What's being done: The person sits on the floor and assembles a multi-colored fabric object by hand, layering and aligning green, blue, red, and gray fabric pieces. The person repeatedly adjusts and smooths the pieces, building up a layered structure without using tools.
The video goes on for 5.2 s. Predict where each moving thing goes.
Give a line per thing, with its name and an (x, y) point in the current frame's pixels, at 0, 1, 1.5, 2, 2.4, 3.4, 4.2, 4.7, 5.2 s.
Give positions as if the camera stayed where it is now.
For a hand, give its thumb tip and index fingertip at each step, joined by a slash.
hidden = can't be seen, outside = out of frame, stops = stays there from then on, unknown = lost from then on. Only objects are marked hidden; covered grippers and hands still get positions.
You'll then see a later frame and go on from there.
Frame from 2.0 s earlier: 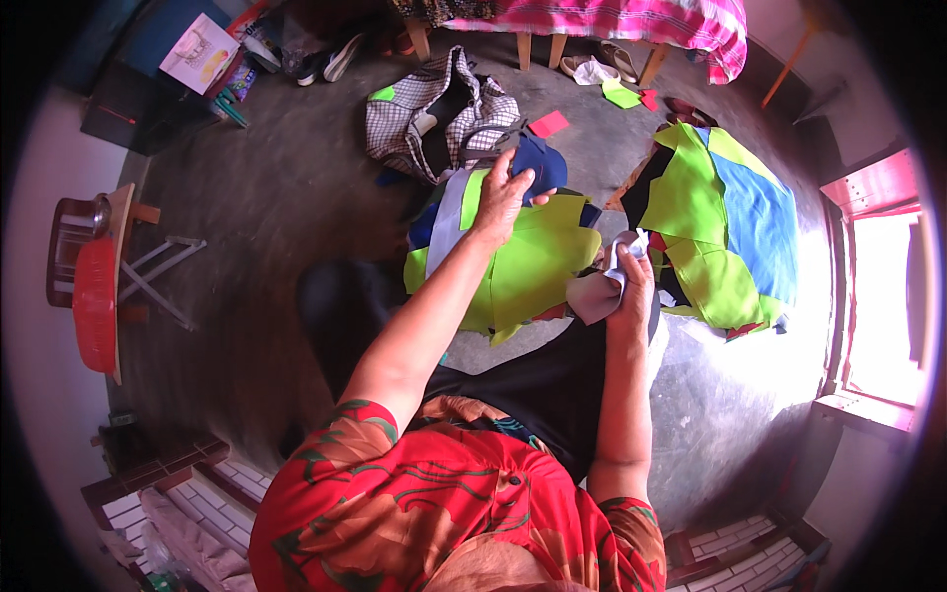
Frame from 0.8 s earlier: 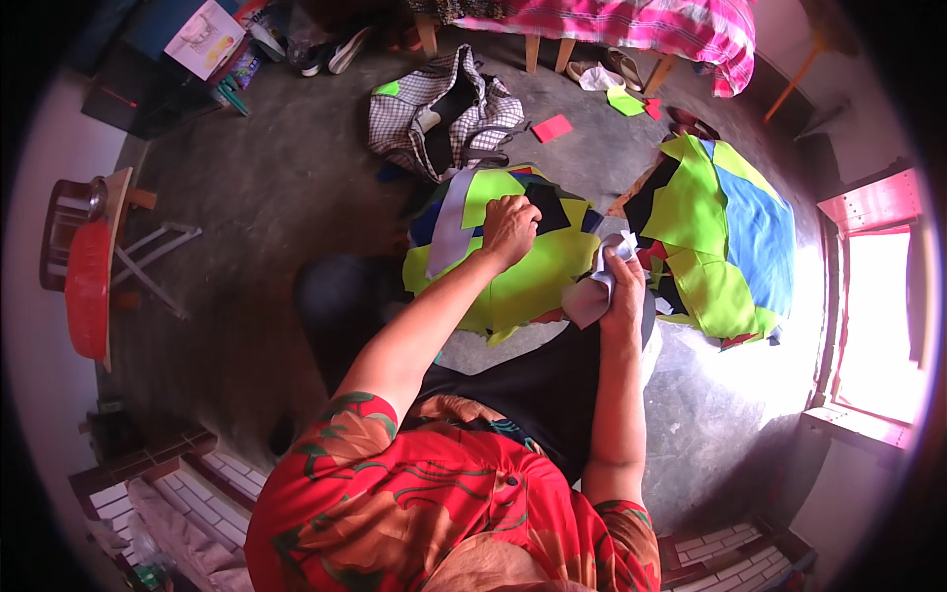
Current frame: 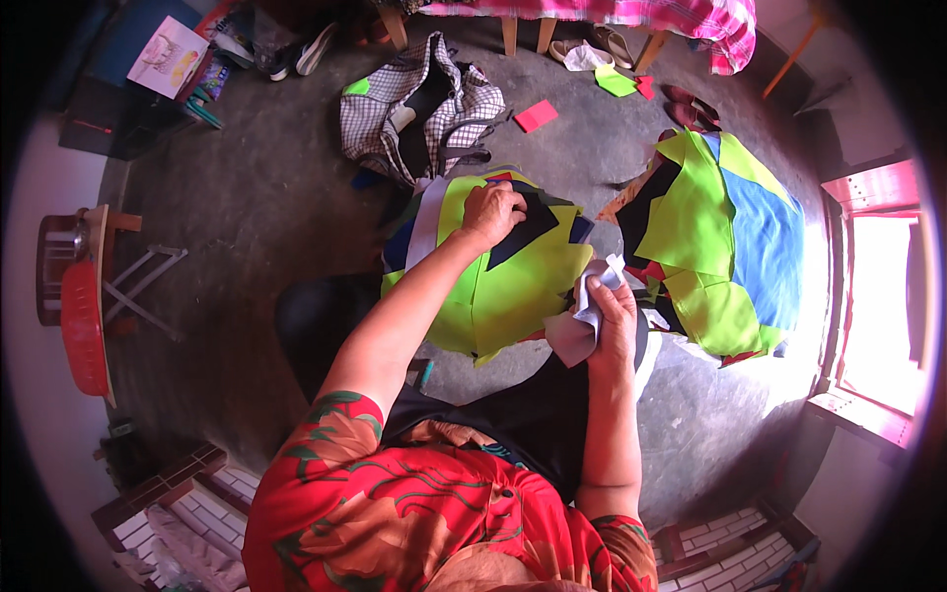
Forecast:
dark navy fabric piece: (530, 222) (518, 209) (523, 208) (512, 215) (505, 178) (512, 237) stops
light gray fabric strip: (583, 317) (583, 310) (584, 315) (586, 330) (585, 330) (579, 334) (552, 345) (544, 317) (532, 291)
left hand: (522, 219)/(520, 213) (511, 188)/(504, 187) (515, 258)/(509, 230) (497, 209)/(493, 208) (500, 169)/(492, 173) (500, 296)/(499, 281) (526, 376)/(527, 364) (486, 349)/(487, 334) (504, 302)/(508, 281)
right hand: (597, 275)/(592, 269) (597, 267)/(596, 260) (593, 282)/(594, 264) (598, 302)/(598, 290) (596, 301)/(597, 291) (590, 305)/(590, 298) (569, 306)/(558, 305) (609, 303)/(607, 295) (621, 304)/(632, 283)

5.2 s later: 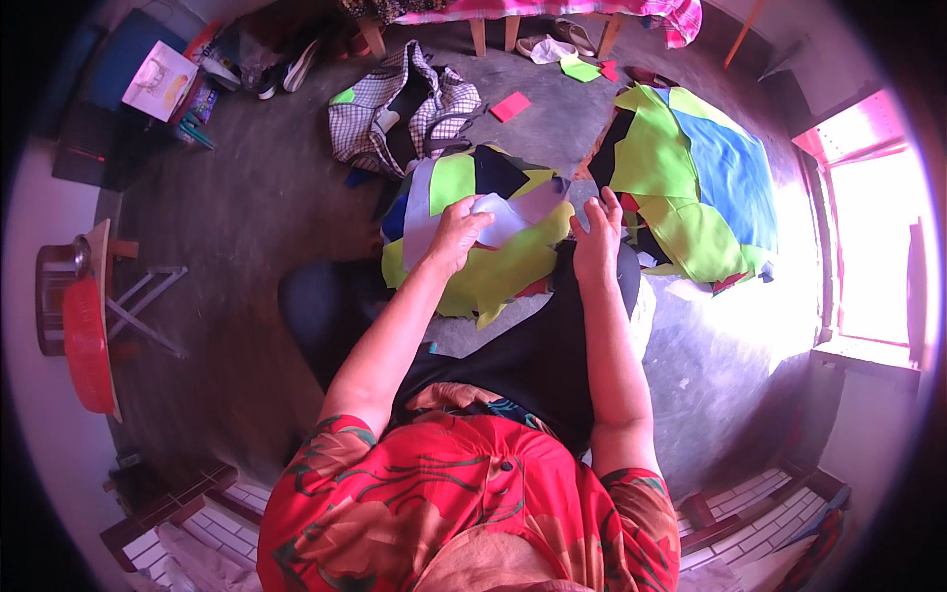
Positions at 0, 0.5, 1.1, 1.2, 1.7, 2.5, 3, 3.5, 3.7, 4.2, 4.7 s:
light gray fabric strip: (518, 212) (553, 127) (520, 192) (514, 196) (507, 208) stops
lime green fabric piece: (692, 237) (692, 237) (692, 237) (692, 237) (692, 237) (692, 237) (709, 254) (689, 241) (677, 251) (674, 260) (558, 274)
lime green fabric piece: hidden hidden hidden hidden hidden hidden hidden hidden hidden (716, 277) (588, 276)
left hand: (494, 215)/(495, 201) (561, 120)/(561, 100) (510, 208)/(510, 195) (505, 216)/(506, 205) (489, 256)/(482, 225) (478, 262)/(484, 250) (481, 264)/(488, 253) (483, 259)/(488, 248) (480, 260)/(485, 249) (475, 266)/(478, 253) (525, 335)/(518, 275)
right hand: (595, 199)/(603, 188) (617, 194)/(609, 186) (618, 196)/(609, 190) (611, 196)/(600, 190) (597, 201)/(591, 195) (676, 207)/(679, 201) (692, 197)/(703, 201) (720, 237)/(739, 228) (713, 247)/(733, 235) (686, 279)/(695, 274) (582, 298)/(590, 288)

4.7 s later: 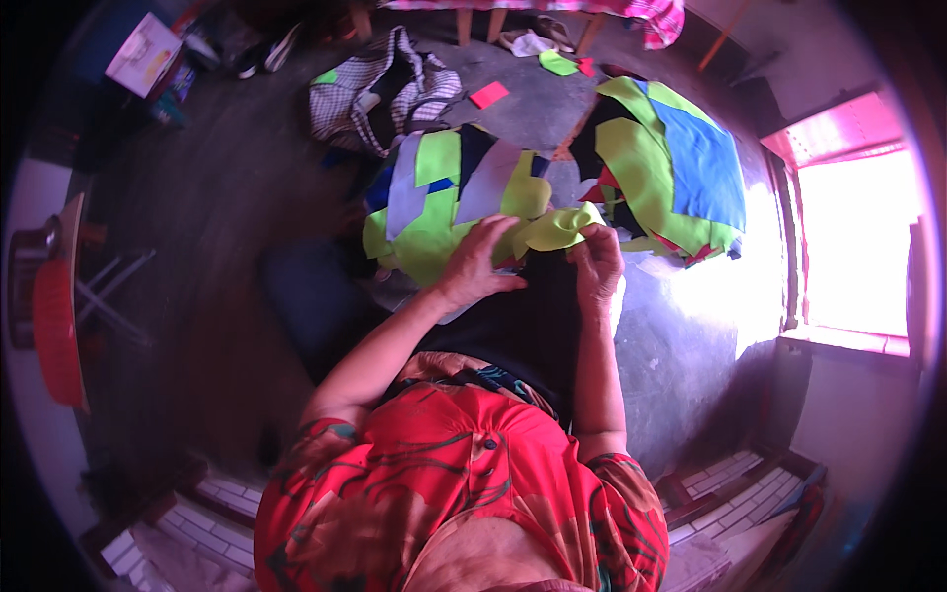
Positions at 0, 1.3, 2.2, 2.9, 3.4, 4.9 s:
lime green fabric piece: (545, 231) (447, 160) (432, 204) (439, 190) stops
lime green fabric piece: (580, 221) (567, 221) (562, 223) (566, 223) (459, 223) (464, 249)
left hand: (520, 279)/(516, 218) (413, 184)/(429, 172) (395, 237)/(390, 230) (525, 250)/(530, 215) (439, 193)/(447, 185) (460, 263)/(469, 235)
right hand: (574, 241)/(582, 231) (562, 236)/(568, 230) (556, 238)/(562, 232) (554, 244)/(559, 233) (570, 251)/(573, 238) (565, 241)/(567, 232)

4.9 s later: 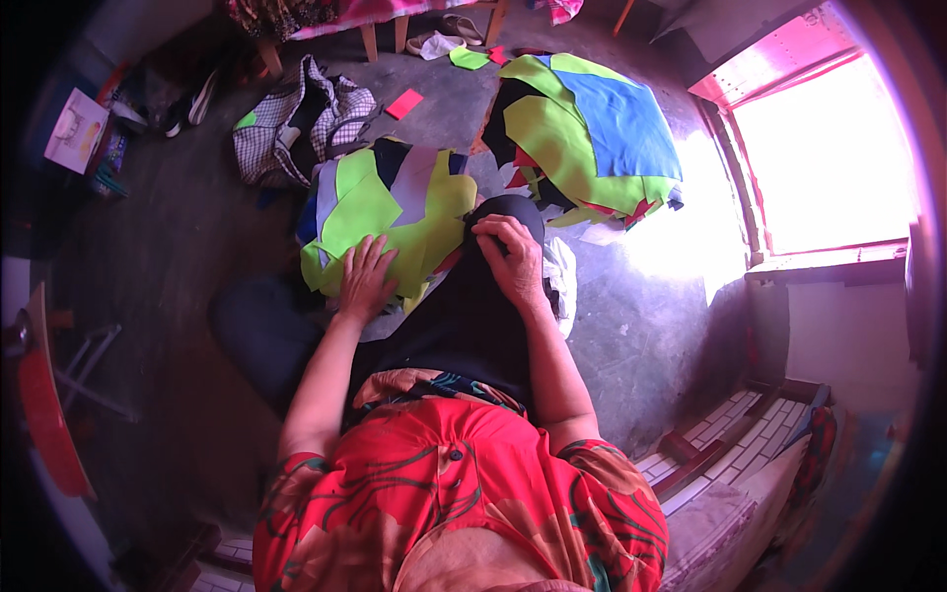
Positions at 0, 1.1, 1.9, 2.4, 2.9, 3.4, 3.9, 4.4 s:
light blue fabric bunch: (623, 127) (623, 127) (632, 79) (673, 99) (483, 267) (459, 295) (472, 302) (454, 308)
left hand: (393, 281)/(394, 252) (377, 285)/(377, 250) (371, 298)/(369, 262) (369, 315)/(367, 277) (369, 331)/(363, 291) (367, 313)/(354, 285) (409, 320)/(394, 283) (376, 308)/(370, 290)
right hand: (483, 238)/(483, 228) (560, 61)/(578, 43) (582, 47)/(591, 48) (668, 38)/(670, 38) (501, 210)/(508, 185) (408, 272)/(400, 258) (396, 280)/(397, 280) (388, 299)/(394, 289)

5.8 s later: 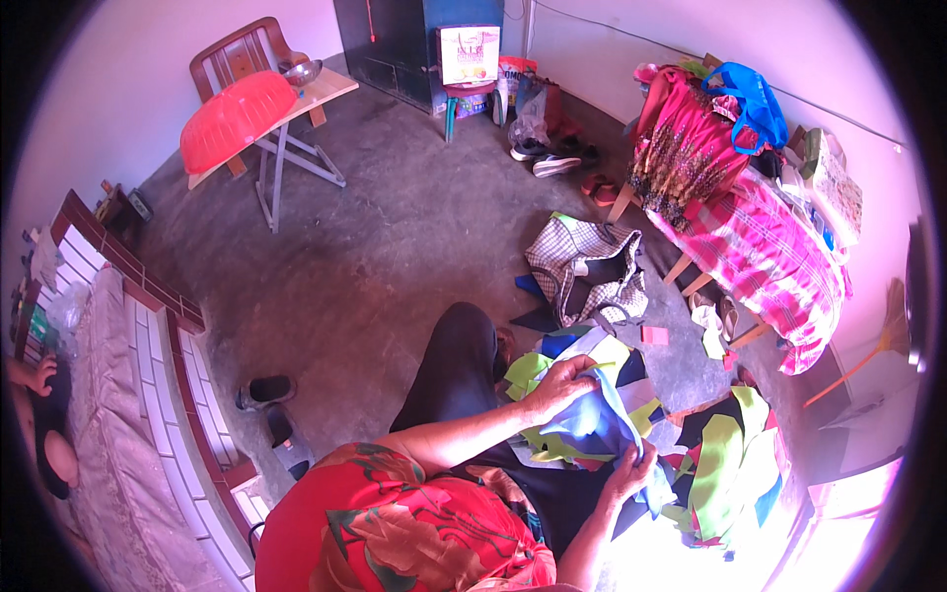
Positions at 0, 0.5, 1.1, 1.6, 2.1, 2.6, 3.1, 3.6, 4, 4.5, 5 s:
light blue fabric bunch: (607, 423) (593, 418) (587, 411) (592, 394) (595, 398) (606, 410) (601, 433) (592, 453) stops
lime green fabric piece: (604, 369) (586, 357) (577, 345) (574, 331) (572, 334) (579, 347) (594, 374) (621, 411) hidden hidden hidden
left hand: (596, 384)/(602, 374) (581, 374)/(586, 365) (568, 361)/(576, 347) (569, 341)/(572, 333) (567, 344)/(568, 337) (573, 362)/(577, 352) (590, 385)/(595, 377) (612, 427)/(620, 417) (608, 414)/(615, 410) (602, 407)/(608, 405) (603, 400)/(606, 406)
right hand: (631, 447)/(637, 445) (611, 450)/(622, 440) (631, 459)/(644, 450) (639, 433)/(644, 428) (651, 432)/(643, 430) (663, 453)/(662, 442) (664, 457)/(654, 445) (600, 461)/(593, 451) (612, 461)/(607, 456) (617, 457)/(612, 456) (607, 456)/(604, 459)

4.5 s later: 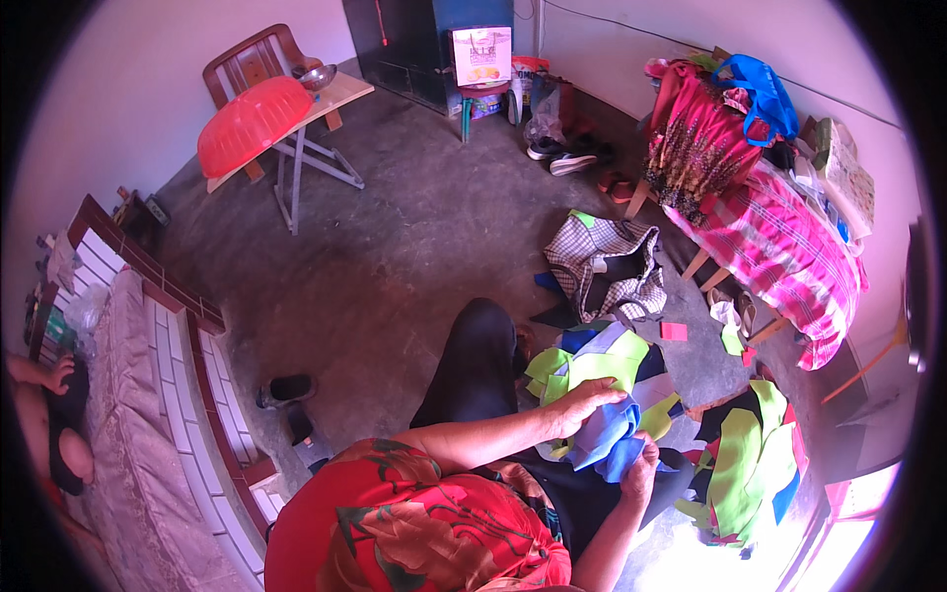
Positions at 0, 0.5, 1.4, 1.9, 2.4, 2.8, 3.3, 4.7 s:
light blue fabric bunch: (608, 438) (606, 439) (632, 476) (654, 471) (663, 470) (656, 468) (651, 477) (640, 451)
lime green fabric piece: hidden hidden (588, 376) (599, 341) (664, 367) (619, 397) (595, 384) (595, 384)
left hand: (621, 395)/(626, 393) (621, 388)/(624, 393) (587, 337)/(593, 343) (588, 314)/(593, 311) (655, 342)/(662, 334) (616, 384)/(615, 363) (605, 424)/(620, 406) (656, 424)/(656, 414)
right hand: (635, 446)/(630, 446) (626, 445)/(623, 448) (685, 476)/(671, 474) (702, 478)/(687, 488) (709, 481)/(695, 484) (705, 468)/(691, 472) (694, 471)/(681, 472) (656, 461)/(665, 444)

